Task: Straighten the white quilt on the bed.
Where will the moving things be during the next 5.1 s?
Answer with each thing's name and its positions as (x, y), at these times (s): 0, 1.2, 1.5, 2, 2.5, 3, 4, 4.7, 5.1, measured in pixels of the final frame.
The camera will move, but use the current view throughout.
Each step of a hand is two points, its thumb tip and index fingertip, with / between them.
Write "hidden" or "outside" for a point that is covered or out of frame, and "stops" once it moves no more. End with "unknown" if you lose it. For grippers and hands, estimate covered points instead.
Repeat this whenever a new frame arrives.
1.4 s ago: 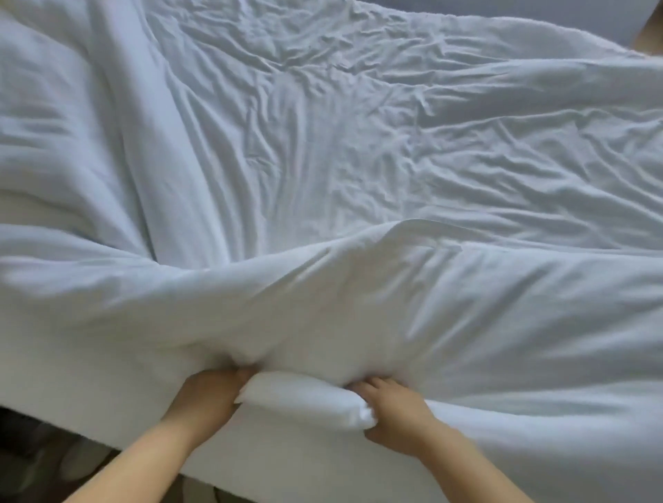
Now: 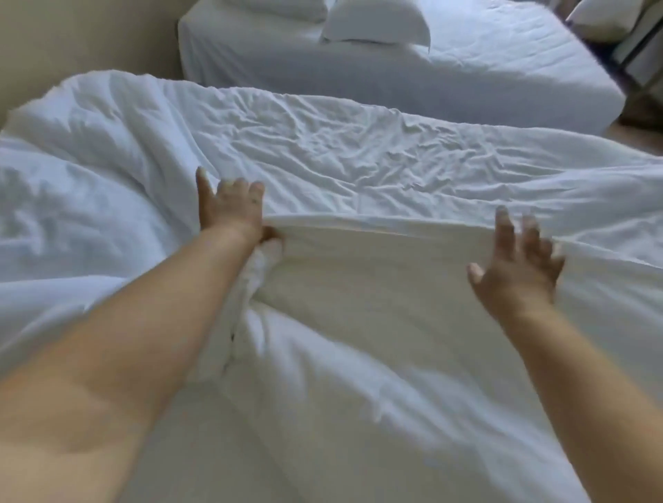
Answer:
white quilt: (363, 249) (247, 272) (151, 223) (172, 211) (129, 224) outside outside outside outside
left hand: (288, 225)/(260, 183) (11, 468)/outside (10, 408)/outside (87, 278)/(81, 243) outside outside outside outside outside
right hand: (460, 255)/(491, 203) outside/(121, 425) (162, 346)/(152, 284) (169, 255)/(183, 236) (142, 358)/(98, 299) outside outside outside outside

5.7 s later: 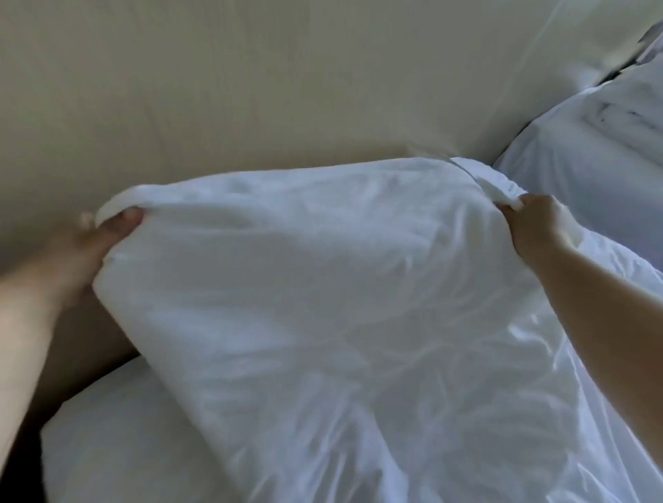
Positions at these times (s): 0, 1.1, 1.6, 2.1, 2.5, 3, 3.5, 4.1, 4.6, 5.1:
white quilt: (394, 332) (470, 380) (529, 389) (549, 376) (552, 404) outside outside hidden hidden hidden
left hand: (160, 225)/(151, 250) (354, 376)/(335, 369) (456, 331)/(449, 325) (488, 310)/(482, 282) (444, 324)/(431, 297) outside unknown
right hand: (500, 201)/(509, 213) outside/(593, 498) outside outside outside outside outside unknown

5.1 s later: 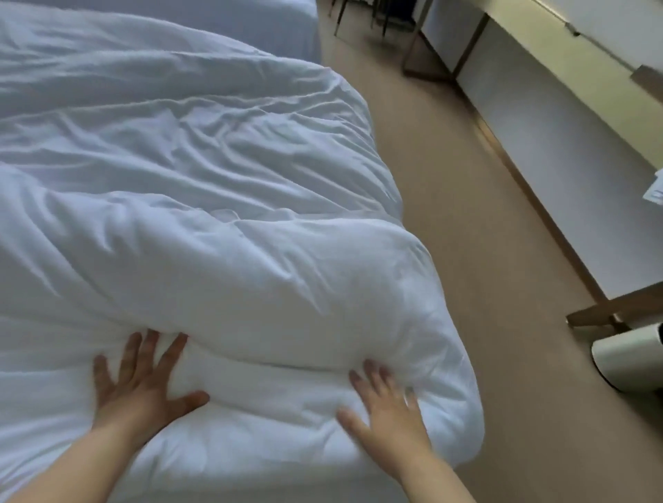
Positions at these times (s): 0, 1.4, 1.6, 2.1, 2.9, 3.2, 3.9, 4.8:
white quilt: (186, 249) (273, 218) (249, 218) (248, 160) (285, 121) (326, 115) (272, 160) (276, 136)
left hand: (212, 383)/(181, 331) (400, 315)/(317, 332) (375, 316)/(330, 350) (421, 261)/(383, 269) (425, 197)/(407, 196) (430, 170)/(412, 172) (418, 324)/(430, 383) (431, 325)/(424, 358)
right hand: (327, 415)/(341, 358) (366, 251)/(343, 211) (350, 247)/(325, 221) (381, 245)/(356, 244) (387, 182)/(381, 176) (383, 155)/(385, 146) (396, 158)/(365, 148) (382, 206)/(355, 204)

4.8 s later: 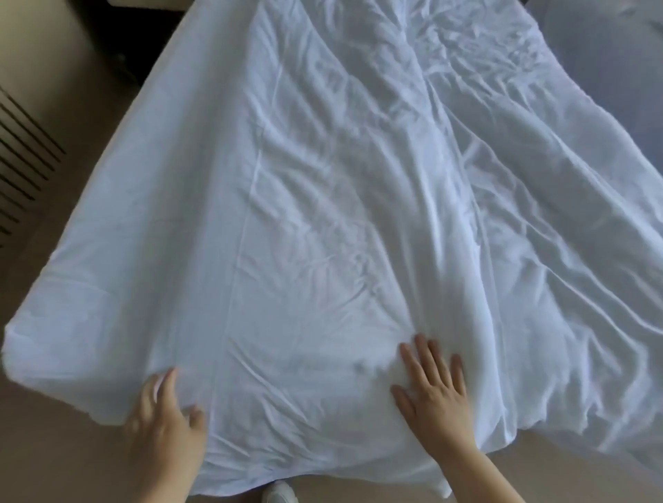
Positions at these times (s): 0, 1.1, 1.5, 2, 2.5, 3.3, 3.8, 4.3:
white quilt: (414, 197) (561, 209) outside (600, 221) (504, 224) (513, 151) (361, 190) (360, 218)
left hand: (197, 398)/(169, 380) (595, 358)/(533, 302) (565, 350)/(529, 306) (492, 324)/(461, 291) (486, 323)/(456, 289) (431, 295)/(415, 288) (260, 306)/(246, 277) (381, 307)/(354, 275)
right hand: (391, 377)/(395, 340) outside outside outside/(640, 295) outside (565, 292)/(551, 292) (343, 350)/(342, 310) (371, 349)/(383, 321)

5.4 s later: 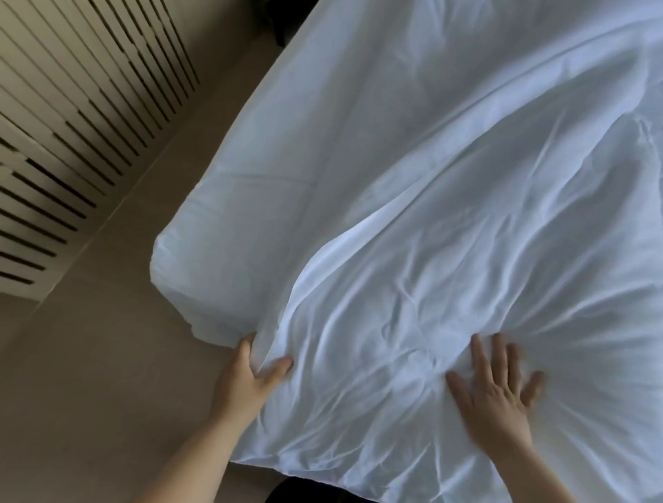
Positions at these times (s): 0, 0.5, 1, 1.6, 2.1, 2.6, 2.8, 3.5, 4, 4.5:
white quilt: (466, 218) (475, 223) (481, 228) (483, 222) (495, 226) (518, 190) (518, 178) (511, 139) (464, 116) (473, 140)
left hand: (296, 353)/(269, 342) (290, 379)/(278, 380) (356, 255)/(325, 234) (346, 284)/(323, 256) (406, 326)/(382, 301) (404, 328)/(413, 292) (420, 244)/(416, 200) (396, 218)/(375, 185) (313, 231)/(350, 220) (315, 206)/(349, 208)
right hand: (447, 368)/(474, 321) (475, 378)/(499, 332) (586, 406)/(661, 408) (558, 384)/(584, 356) outside (470, 352)/(504, 338) (492, 342)/(528, 317) (476, 326)/(486, 324) (310, 281)/(346, 291) (316, 278)/(368, 291)

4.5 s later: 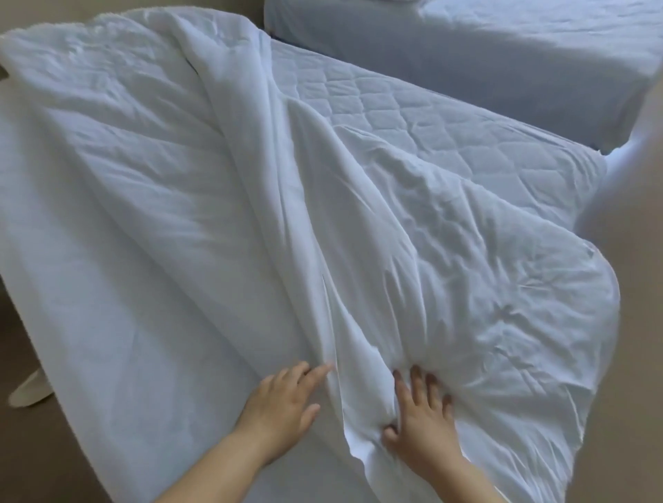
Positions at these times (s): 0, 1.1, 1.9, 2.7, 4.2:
white quilt: (321, 228) (234, 204) (255, 194) (161, 140) (110, 101)
left hand: (317, 404)/(327, 364) (163, 243)/(155, 253) (189, 251)/(223, 217) (137, 139)/(132, 135) (74, 147)/(97, 151)
right hand: (388, 435)/(398, 376) (312, 310)/(344, 292) (252, 327)/(287, 315) (180, 184)/(207, 170) (106, 168)/(128, 171)

